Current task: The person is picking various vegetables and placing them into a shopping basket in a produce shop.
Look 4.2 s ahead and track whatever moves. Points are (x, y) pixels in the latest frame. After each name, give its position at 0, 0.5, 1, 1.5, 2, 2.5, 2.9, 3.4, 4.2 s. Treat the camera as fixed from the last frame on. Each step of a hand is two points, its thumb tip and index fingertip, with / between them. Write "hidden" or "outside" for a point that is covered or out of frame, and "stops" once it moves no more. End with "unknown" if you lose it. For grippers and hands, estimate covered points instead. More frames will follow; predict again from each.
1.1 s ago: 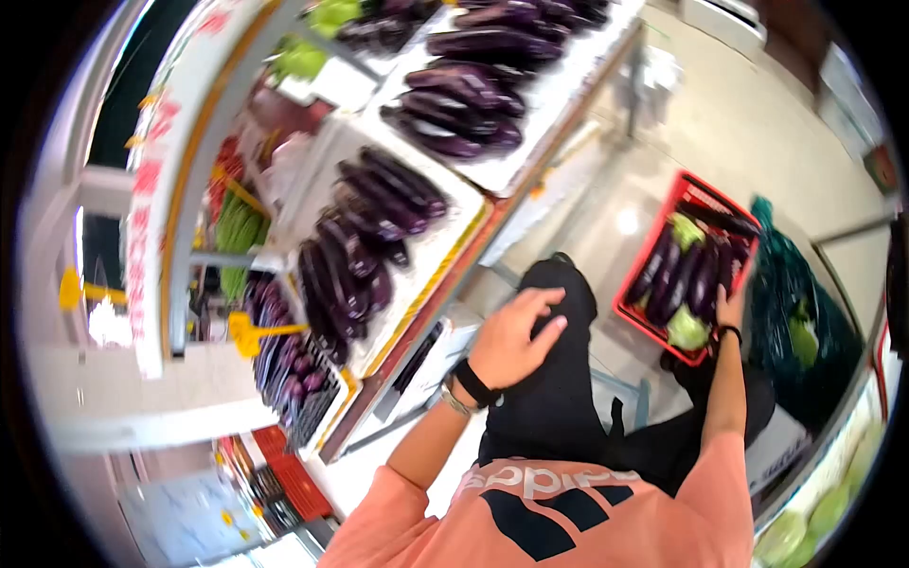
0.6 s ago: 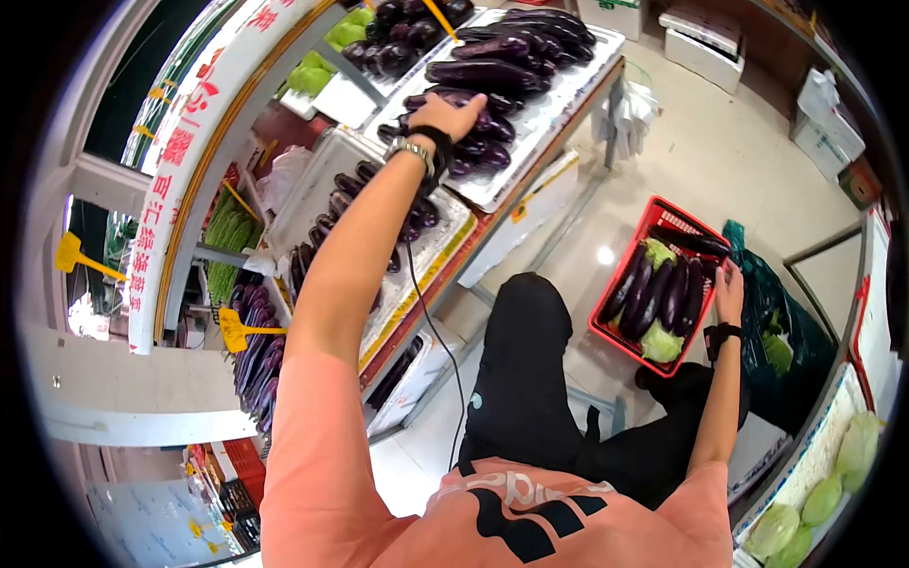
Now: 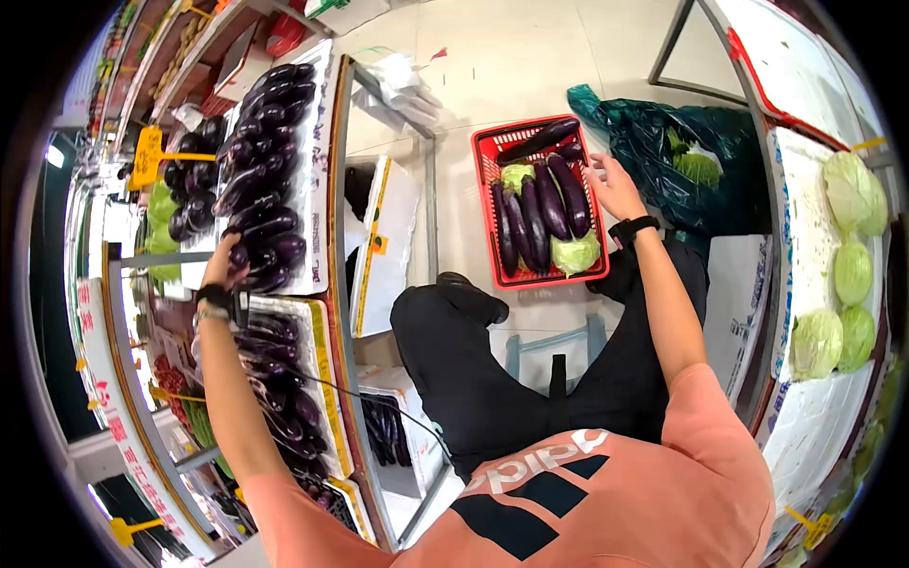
long dark purple eggplant: (249, 219) (197, 276) (221, 277) (221, 278) (203, 229) (554, 257) (521, 246) (512, 148) (522, 146)
left hand: (234, 231)/(239, 246) (180, 303)/(204, 288) (241, 296)/(253, 306) (222, 282)/(240, 292) (240, 282)/(244, 268) (539, 314)/(527, 288) (504, 291)/(490, 265) (478, 289)/(466, 272) (496, 298)/(486, 279)
right hand: (586, 171)/(593, 156) (578, 179)/(582, 167) (574, 185)/(578, 173) (570, 185)/(576, 171) (578, 163)/(579, 155) (579, 193)/(567, 199) (565, 245)/(562, 218) (541, 155)/(548, 133) (552, 152)/(553, 131)

